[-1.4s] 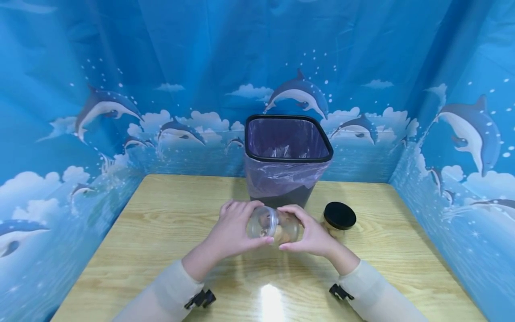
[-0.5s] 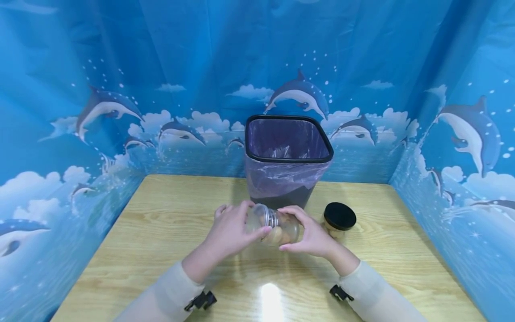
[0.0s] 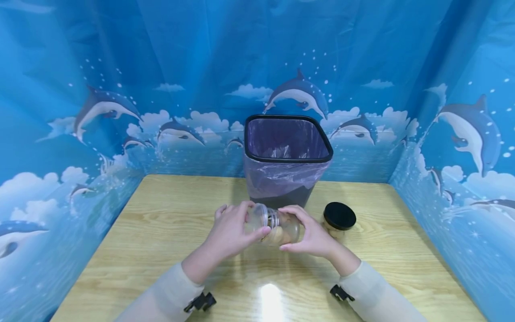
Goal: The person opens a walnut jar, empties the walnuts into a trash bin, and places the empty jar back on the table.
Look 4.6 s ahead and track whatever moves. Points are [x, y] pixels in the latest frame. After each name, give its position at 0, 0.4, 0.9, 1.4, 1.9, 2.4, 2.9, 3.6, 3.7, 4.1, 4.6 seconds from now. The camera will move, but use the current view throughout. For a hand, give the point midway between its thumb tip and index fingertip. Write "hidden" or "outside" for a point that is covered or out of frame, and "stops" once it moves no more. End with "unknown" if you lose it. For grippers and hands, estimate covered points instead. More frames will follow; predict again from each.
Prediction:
clear round jar lid: [256, 221] [251, 220] [247, 220] [240, 222] [239, 228] [238, 234] [234, 240] [233, 247] stops
left hand: [261, 216] [257, 215] [254, 217] [248, 220] [245, 228] [243, 233] [239, 240] [236, 247] [236, 247] [233, 247] [230, 249]
right hand: [279, 229] [280, 229] [282, 228] [284, 228] [285, 228] [286, 228] [287, 228] [288, 227] stops

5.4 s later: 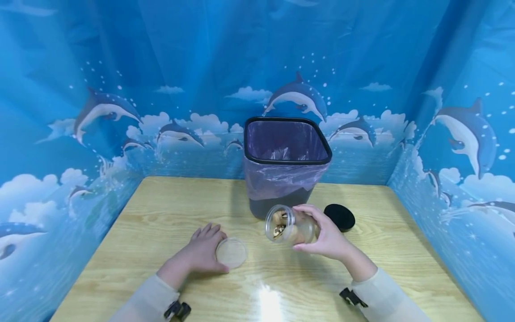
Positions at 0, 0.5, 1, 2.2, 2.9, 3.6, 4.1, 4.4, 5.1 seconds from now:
left hand: [226, 255] [226, 256] [226, 257] [232, 221] [240, 196] [249, 181] [255, 167] [257, 161] [263, 154]

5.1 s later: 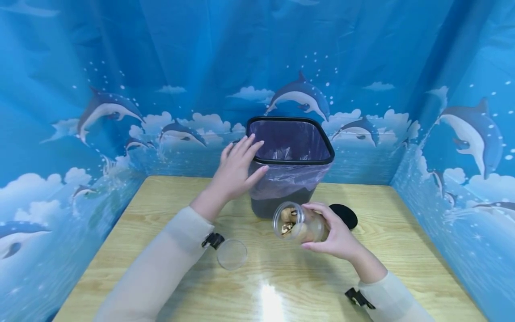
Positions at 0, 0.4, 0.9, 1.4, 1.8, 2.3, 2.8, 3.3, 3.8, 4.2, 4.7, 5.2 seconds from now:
clear plastic jar: [300, 224] [302, 221] [311, 214] [323, 203] [333, 188] [345, 169] [350, 152] [349, 142] [345, 136] [340, 135] stops
right hand: [304, 226] [306, 224] [316, 217] [329, 206] [340, 191] [353, 174] [356, 155] [354, 144] [348, 138] [342, 136] stops

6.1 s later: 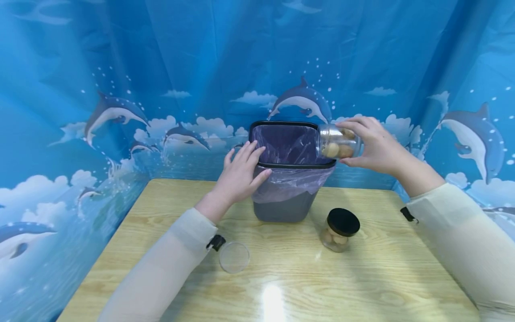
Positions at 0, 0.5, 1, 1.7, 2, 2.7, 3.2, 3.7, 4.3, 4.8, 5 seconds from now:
clear plastic jar: [340, 141] [337, 142] [335, 142] [330, 143] [328, 143] [326, 142] [326, 141] [328, 143] [328, 135] [327, 143] [328, 143]
right hand: [339, 143] [336, 144] [336, 145] [332, 146] [330, 147] [327, 145] [328, 144] [331, 146] [331, 139] [332, 147] [331, 147]

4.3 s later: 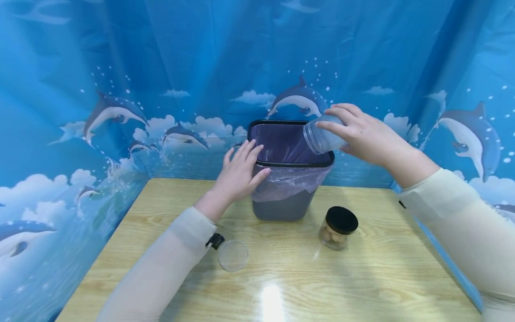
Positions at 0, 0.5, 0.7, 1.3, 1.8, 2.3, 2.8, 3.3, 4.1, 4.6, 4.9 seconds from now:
clear plastic jar: [326, 134] [325, 142] [326, 142] [325, 135] [327, 142] [326, 142] [327, 141] [330, 141] [339, 144] [345, 149] [349, 157]
right hand: [329, 138] [330, 145] [329, 146] [328, 139] [329, 142] [329, 144] [331, 143] [332, 145] [342, 149] [347, 156] [349, 164]

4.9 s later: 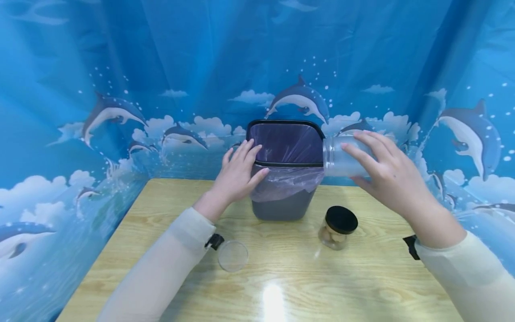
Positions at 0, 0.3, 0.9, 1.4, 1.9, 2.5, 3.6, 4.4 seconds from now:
clear plastic jar: [348, 157] [350, 164] [350, 182] [351, 193] [344, 204] [330, 216] [316, 231] [313, 234]
right hand: [348, 163] [346, 170] [351, 186] [354, 198] [348, 208] [334, 219] [319, 235] [316, 238]

